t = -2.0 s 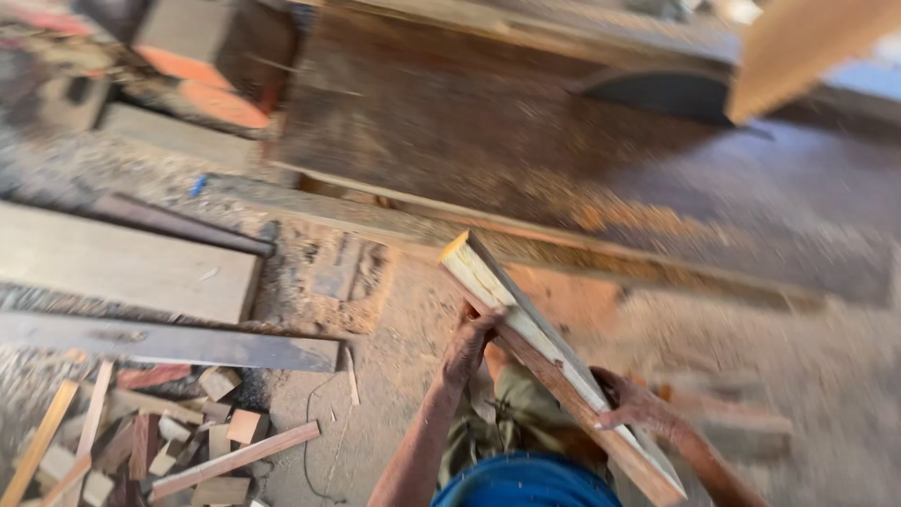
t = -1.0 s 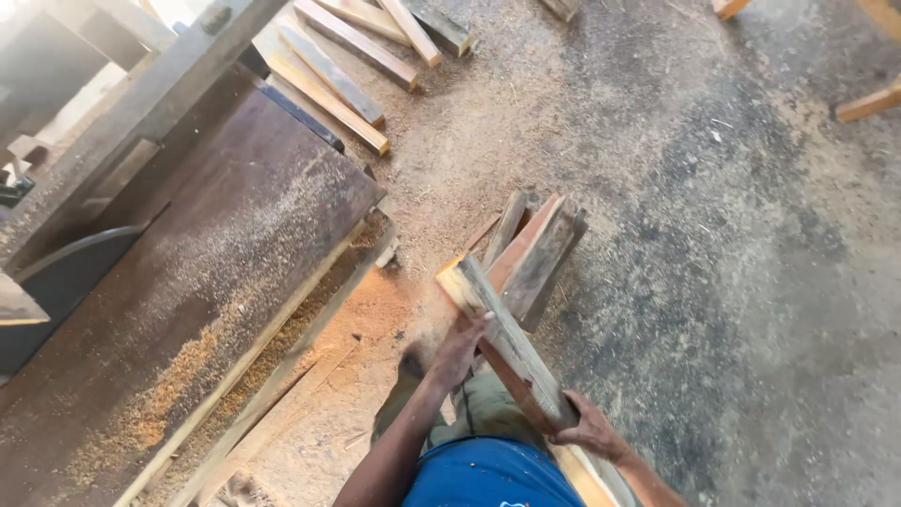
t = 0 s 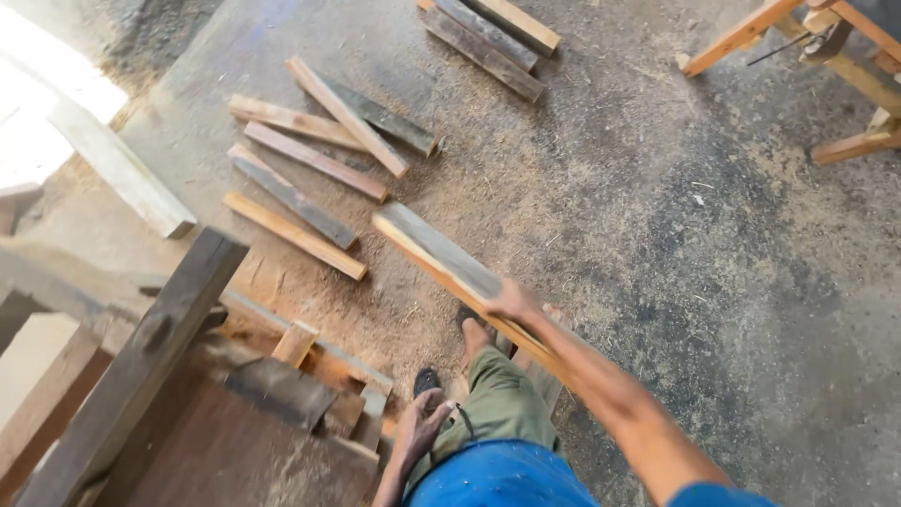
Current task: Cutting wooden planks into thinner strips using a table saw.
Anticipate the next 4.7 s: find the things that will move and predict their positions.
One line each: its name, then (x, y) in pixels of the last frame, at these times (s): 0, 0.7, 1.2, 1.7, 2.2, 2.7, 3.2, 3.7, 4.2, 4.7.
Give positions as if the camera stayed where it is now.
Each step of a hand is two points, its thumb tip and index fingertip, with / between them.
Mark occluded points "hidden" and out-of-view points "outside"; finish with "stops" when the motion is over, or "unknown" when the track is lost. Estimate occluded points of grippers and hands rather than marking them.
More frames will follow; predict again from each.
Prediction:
wooden plank with gray, white and orange faces: (472, 289) (321, 135) stops
thick weathered dark plank with reddish side: (481, 56) (481, 56) (481, 56) (481, 56) (451, 99) (508, 56) (520, 108) (430, 186) (360, 236) (254, 260)
left hand: (450, 404)/(442, 393) (447, 270)/(435, 268) (467, 202)/(461, 208) (474, 222)/(466, 229) unknown
right hand: (485, 310)/(495, 293) (623, 345)/(627, 347) (563, 241)/(566, 237) (501, 131)/(506, 129) (512, 119)/(514, 105) (569, 14)/(566, 19) outside (547, 36)/(503, 9) (401, 57)/(396, 101) (253, 19)/(225, 107)

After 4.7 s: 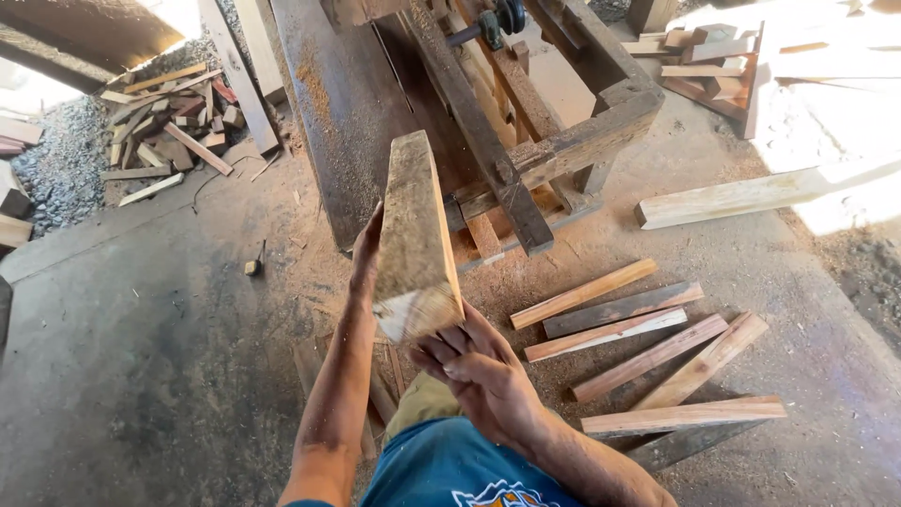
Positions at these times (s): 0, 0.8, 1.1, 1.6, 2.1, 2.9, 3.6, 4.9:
thick weathered dark plank with reddish side: (415, 232) (412, 203) (428, 186) (436, 230) (449, 175) (456, 145) (458, 133) (517, 103)
left hand: (379, 209)/(386, 201) (401, 213)/(412, 220) (416, 235)/(428, 237) (435, 214)/(436, 212) (447, 178)/(424, 177) (450, 157)/(423, 159) (446, 153)/(422, 157) (449, 144)/(428, 142)
right hand: (453, 369)/(435, 292) (480, 324)/(455, 265) (526, 272)/(497, 230) (536, 363)/(520, 348) (527, 335)/(525, 337) (514, 310)/(517, 314) (510, 300)/(514, 304) (509, 277)/(518, 283)

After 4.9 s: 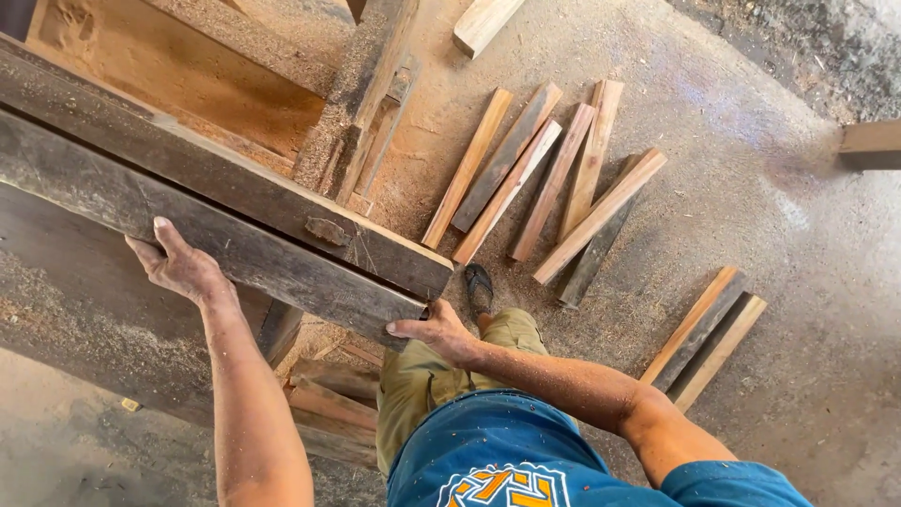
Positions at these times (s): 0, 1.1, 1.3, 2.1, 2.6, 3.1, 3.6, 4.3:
thick weathered dark plank with reddish side: (211, 239) (233, 231) (224, 233) (186, 224) (175, 219) (168, 215) (155, 210) (139, 199)
left hand: (156, 220)/(124, 229) (146, 209)/(118, 224) (151, 211)/(126, 230) (177, 214)/(152, 237) (167, 209)/(143, 231) (157, 207)/(136, 226) (150, 201)/(128, 220) (170, 201)/(147, 218)
right hand: (393, 327)/(398, 302) (406, 308)/(424, 267) (419, 306)/(417, 270) (382, 303)/(382, 267) (373, 303)/(372, 265) (368, 298)/(367, 262) (356, 296)/(359, 257) (351, 292)/(343, 250)

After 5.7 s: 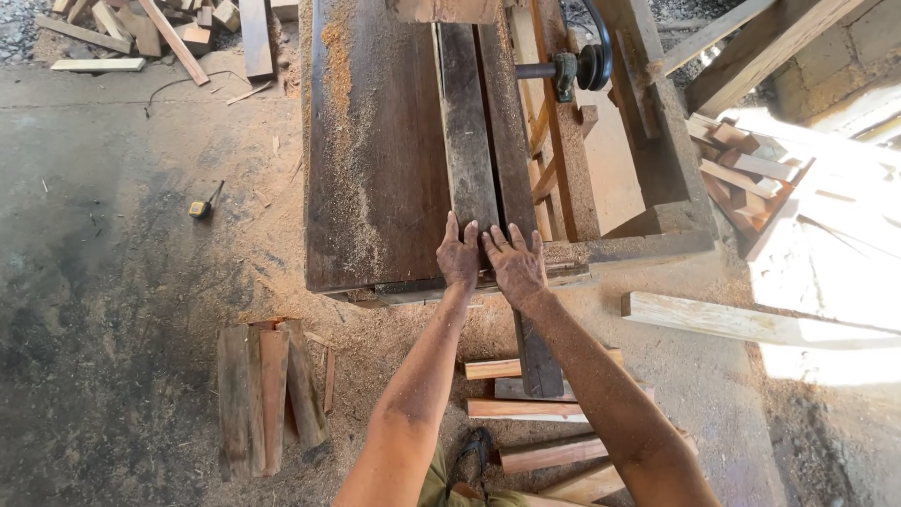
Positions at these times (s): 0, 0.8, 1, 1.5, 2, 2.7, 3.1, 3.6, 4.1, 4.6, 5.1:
thick weathered dark plank with reddish side: (467, 134) (467, 125) (468, 120) (471, 117) (470, 112) (473, 105) (471, 102) (471, 100) stops
left hand: (472, 221)/(449, 211) (471, 209)/(447, 198) (473, 206)/(449, 195) (473, 197)/(450, 187) (473, 190)/(450, 181) (475, 181)/(451, 173) (475, 176)/(451, 169) (473, 166)/(449, 160) (472, 160)/(450, 154) (476, 191)/(459, 179) (478, 186)/(439, 171)
right hand: (499, 260)/(485, 232) (497, 250)/(484, 220) (499, 247)/(485, 216) (499, 240)/(486, 207) (498, 231)/(486, 200) (500, 222)/(486, 192) (500, 218)/(486, 188) (503, 207)/(485, 178) (502, 198)/(485, 171) (500, 199)/(489, 162) (503, 196)/(490, 159)

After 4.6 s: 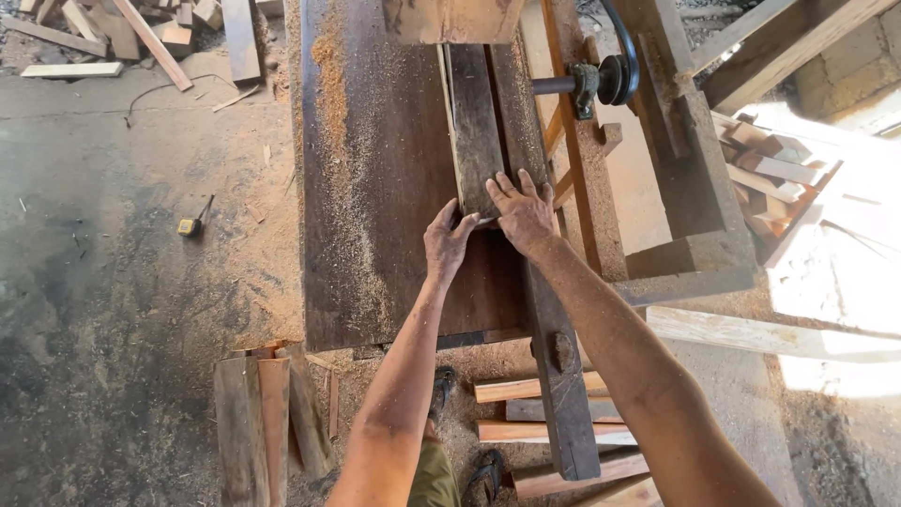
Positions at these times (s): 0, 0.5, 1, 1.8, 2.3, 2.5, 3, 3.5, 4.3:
thick weathered dark plank with reddish side: (474, 107) (474, 110) (472, 114) (469, 122) (467, 116) (463, 112) (466, 104) (468, 89) (474, 81)
left hand: (476, 216)/(456, 200) (478, 210)/(435, 191) (478, 205)/(433, 194) (345, 298)/(313, 304) (348, 293)/(320, 303) (348, 294)/(318, 304) (348, 295)/(319, 304) (350, 291)/(318, 298) (343, 285)/(311, 288)
right hand: (502, 220)/(489, 181) (505, 217)/(491, 177) (507, 210)/(490, 173) (492, 211)/(485, 166) (494, 198)/(485, 156) (491, 194)/(483, 153) (493, 182)/(483, 141) (492, 166)/(484, 125) (490, 105)/(500, 65)

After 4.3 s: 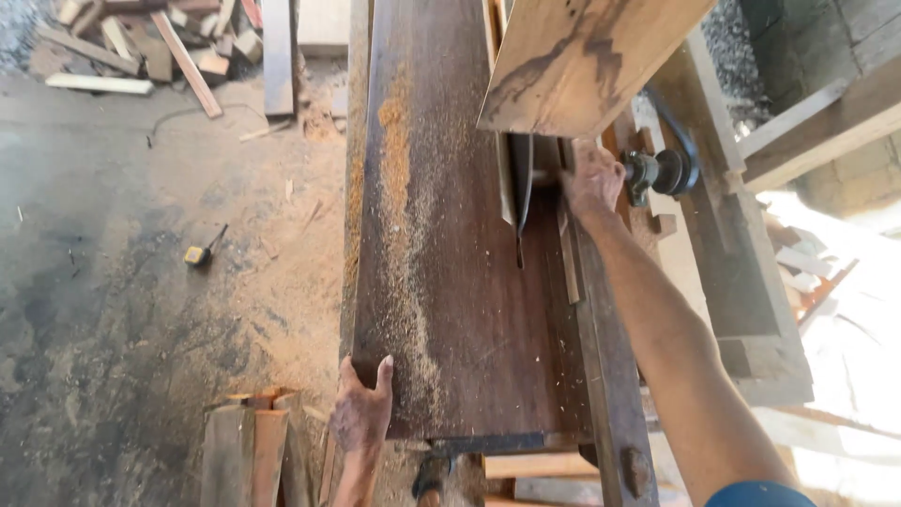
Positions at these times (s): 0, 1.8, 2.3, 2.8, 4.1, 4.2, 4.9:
thick weathered dark plank with reddish side: (542, 152) outside outside outside outside outside (270, 19)
thin wooden offcut strip: (504, 162) (470, 74) (447, 131) (372, 172) (230, 324) stops
right hand: (556, 178)/(572, 140) (431, 171)/(472, 166) (407, 248)/(424, 248) (352, 289)/(367, 275) (349, 175)/(354, 192) (347, 176)/(354, 193) (319, 93)/(347, 119)

